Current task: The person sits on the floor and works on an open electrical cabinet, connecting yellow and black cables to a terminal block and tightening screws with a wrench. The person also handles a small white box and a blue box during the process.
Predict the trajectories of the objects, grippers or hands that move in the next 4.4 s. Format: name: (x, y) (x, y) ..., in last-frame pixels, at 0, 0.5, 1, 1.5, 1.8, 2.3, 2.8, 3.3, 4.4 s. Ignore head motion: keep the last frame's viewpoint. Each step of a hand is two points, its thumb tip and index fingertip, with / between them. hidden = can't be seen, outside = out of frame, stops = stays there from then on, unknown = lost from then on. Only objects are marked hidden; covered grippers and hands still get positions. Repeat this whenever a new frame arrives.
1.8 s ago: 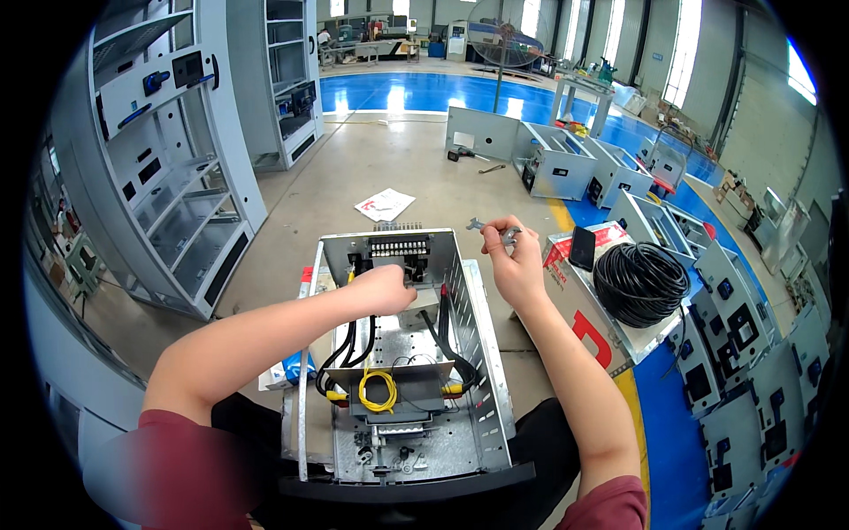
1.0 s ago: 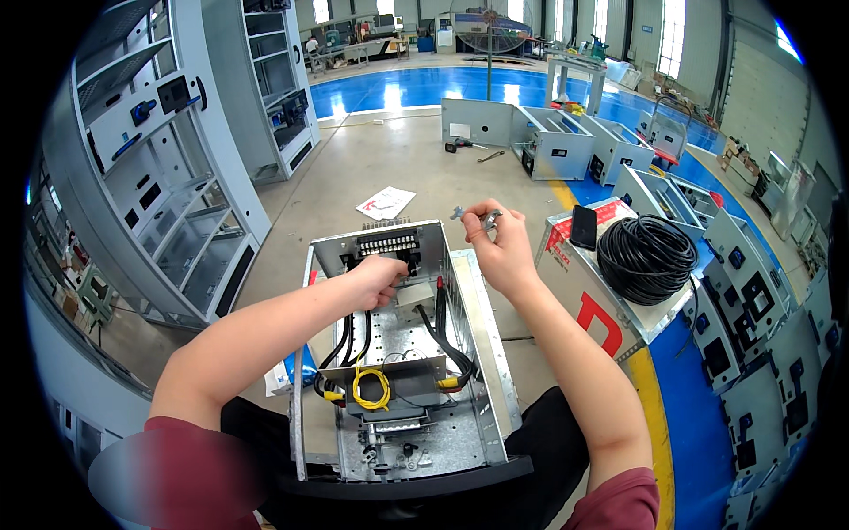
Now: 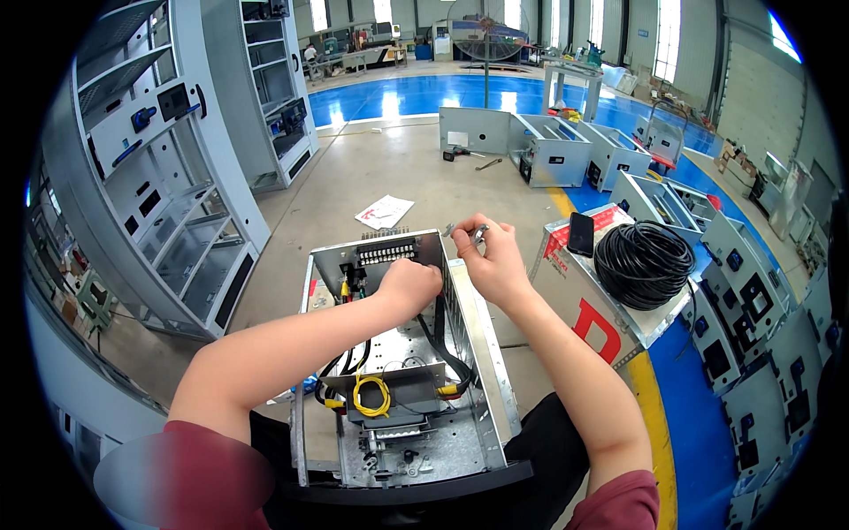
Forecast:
left hand: (426, 287)/(421, 279) (423, 289)/(418, 291) (423, 285)/(420, 284) (425, 287)/(421, 287) (424, 285)/(421, 283) (428, 281)/(423, 278) (426, 255)/(422, 260) (419, 288)/(417, 281) (427, 288)/(428, 288)

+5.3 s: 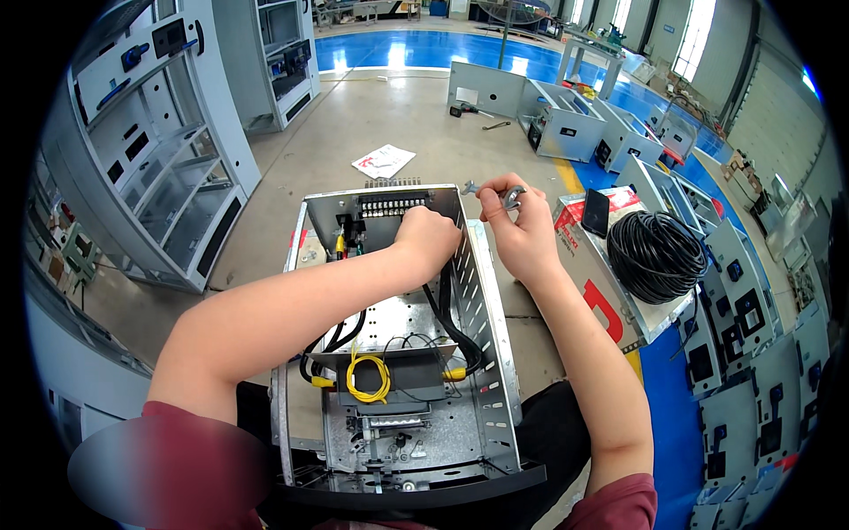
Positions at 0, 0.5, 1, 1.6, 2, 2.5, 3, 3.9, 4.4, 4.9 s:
left hand: (433, 251)/(429, 253) (436, 250)/(432, 254) (442, 250)/(443, 250) (449, 247)/(450, 244) (441, 245)/(443, 244) (445, 249)/(441, 252) (440, 248)/(439, 248) (439, 253)/(438, 253) (453, 256)/(444, 251) (258, 204)/(242, 222)

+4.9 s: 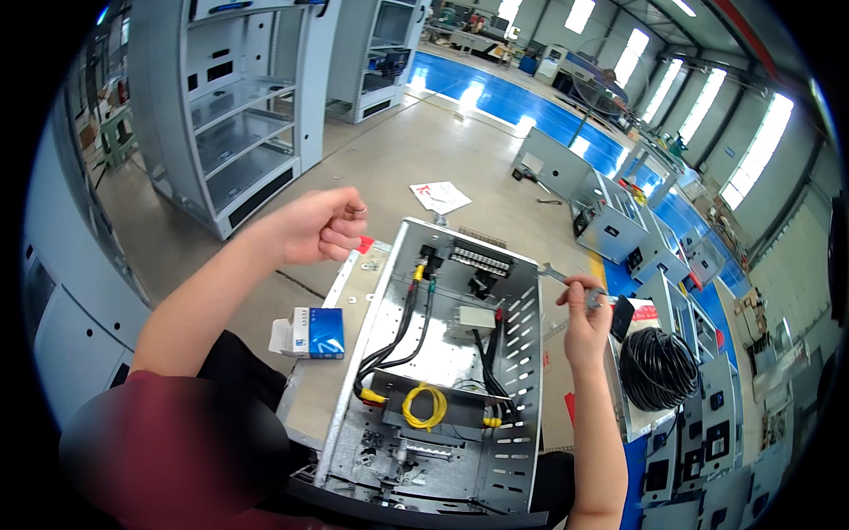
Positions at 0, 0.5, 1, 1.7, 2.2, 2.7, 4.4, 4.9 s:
silver open-end wrench: (570, 284) (569, 286) (569, 288) (569, 287) (570, 283) (515, 330) (334, 300) (334, 300)
left hand: (367, 204)/(344, 213) (362, 248)/(361, 256) (363, 272)/(370, 268) (367, 258)/(375, 264) (374, 248)/(374, 260) (420, 276)/(418, 264) (281, 275)/(274, 279) (280, 375)/(280, 356)
right hand: (573, 284)/(567, 286) (578, 288)/(570, 288) (577, 287)/(569, 289) (573, 288)/(566, 288) (571, 290)/(565, 288) (512, 343)/(515, 331) (530, 335)/(527, 341) (537, 355)/(533, 360)

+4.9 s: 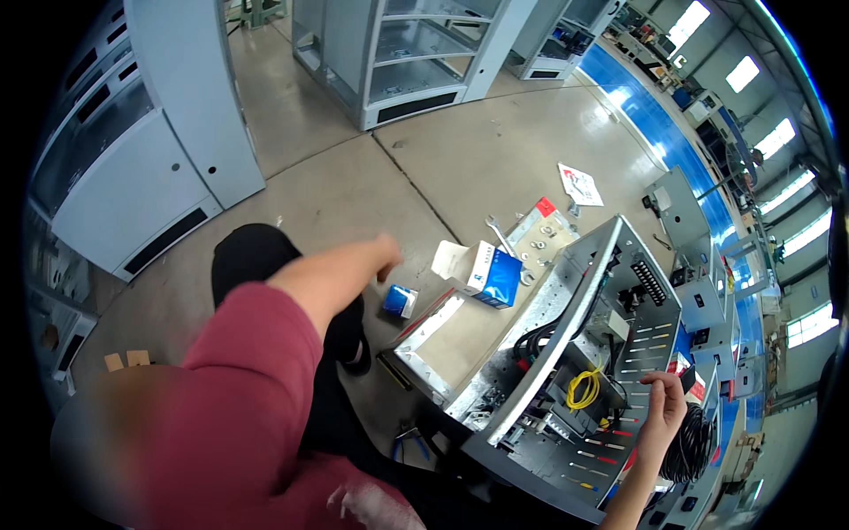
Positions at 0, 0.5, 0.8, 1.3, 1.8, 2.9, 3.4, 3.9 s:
small blue and white box: (399, 302) (408, 271) (466, 136) (675, 418) (682, 371) (688, 341) (684, 348) (659, 345)
left hand: (377, 284)/(385, 266) (399, 285)/(397, 266) (443, 158)/(452, 128) (586, 429)/(667, 369) (596, 385)/(661, 333) (606, 389)/(668, 304) (632, 350)/(654, 294) (625, 330)/(606, 332)
right hand: (656, 382)/(648, 385) (646, 376)/(639, 378) (648, 372)/(644, 373) (674, 418)/(685, 333) (637, 394)/(661, 328) (603, 399)/(681, 338) (616, 392)/(685, 331) (606, 386)/(666, 328)

